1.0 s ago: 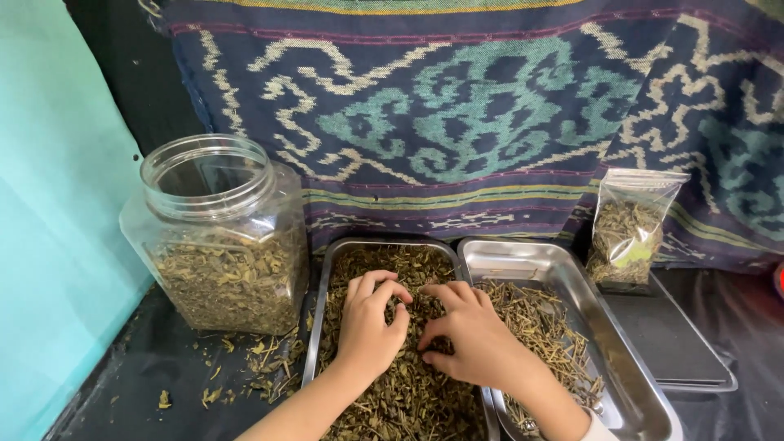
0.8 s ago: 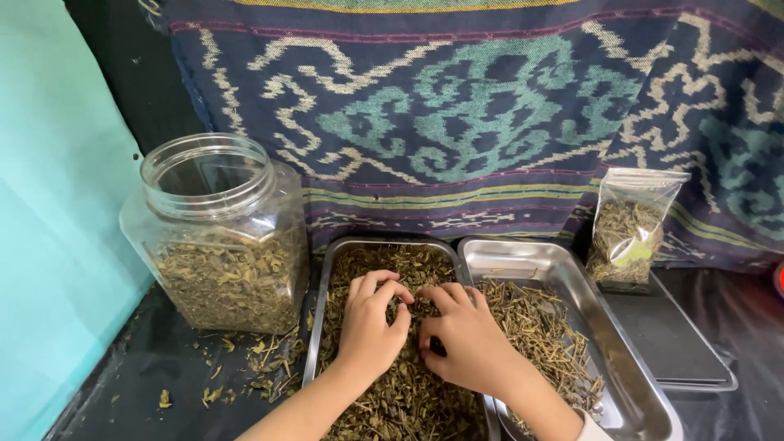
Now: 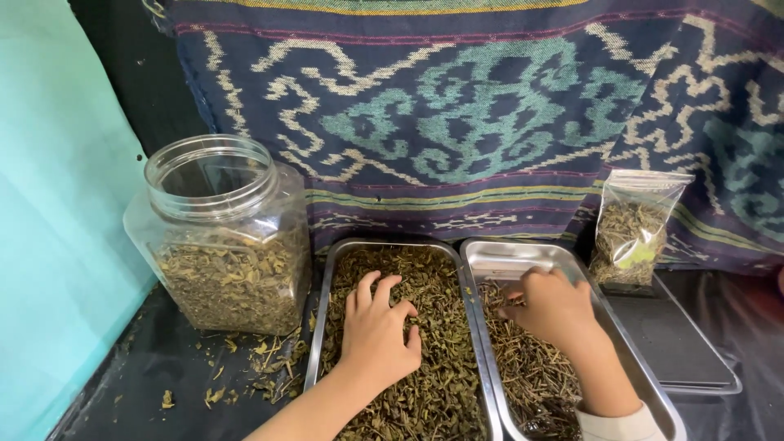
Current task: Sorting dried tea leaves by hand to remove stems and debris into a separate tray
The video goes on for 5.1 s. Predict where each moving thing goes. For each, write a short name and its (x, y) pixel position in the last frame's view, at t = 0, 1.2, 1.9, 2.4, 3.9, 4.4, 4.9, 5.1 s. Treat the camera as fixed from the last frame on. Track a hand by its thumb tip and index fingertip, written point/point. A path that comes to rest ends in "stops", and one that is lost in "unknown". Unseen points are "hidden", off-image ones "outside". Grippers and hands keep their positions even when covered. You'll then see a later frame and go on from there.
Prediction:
left hand: (414, 331)/(414, 320) (419, 314)/(417, 312) (427, 314)/(425, 309) (411, 309)/(412, 307) (408, 301)/(407, 288) (417, 316)/(416, 300) stops
right hand: (498, 312)/(501, 302) (437, 318)/(426, 304) (435, 321)/(437, 320) (443, 307)/(439, 307) (503, 310)/(501, 303) (444, 325)/(430, 298) (436, 316)/(423, 301) (439, 319)/(433, 312)

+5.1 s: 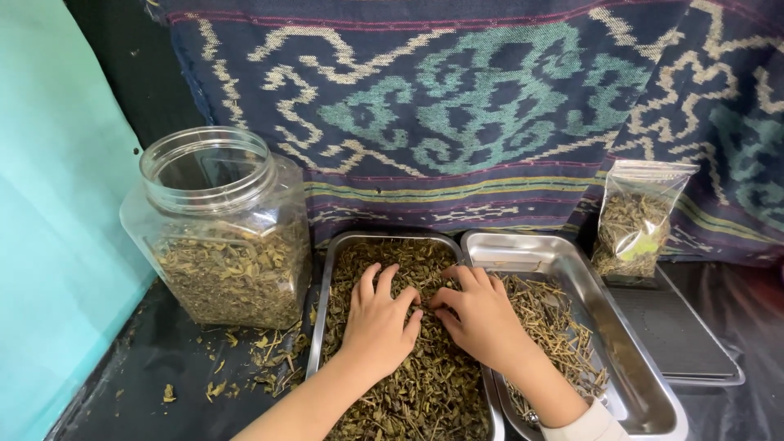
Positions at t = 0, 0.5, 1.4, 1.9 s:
small dried tea stem: hidden (433, 300) (430, 300) (465, 282)
left hand: (420, 313)/(413, 298) (418, 317)/(425, 298) (427, 306)/(423, 302) (414, 310)/(417, 280)
right hand: (440, 313)/(434, 306) (439, 301)/(436, 295) (434, 298)/(433, 290) (466, 281)/(463, 285)

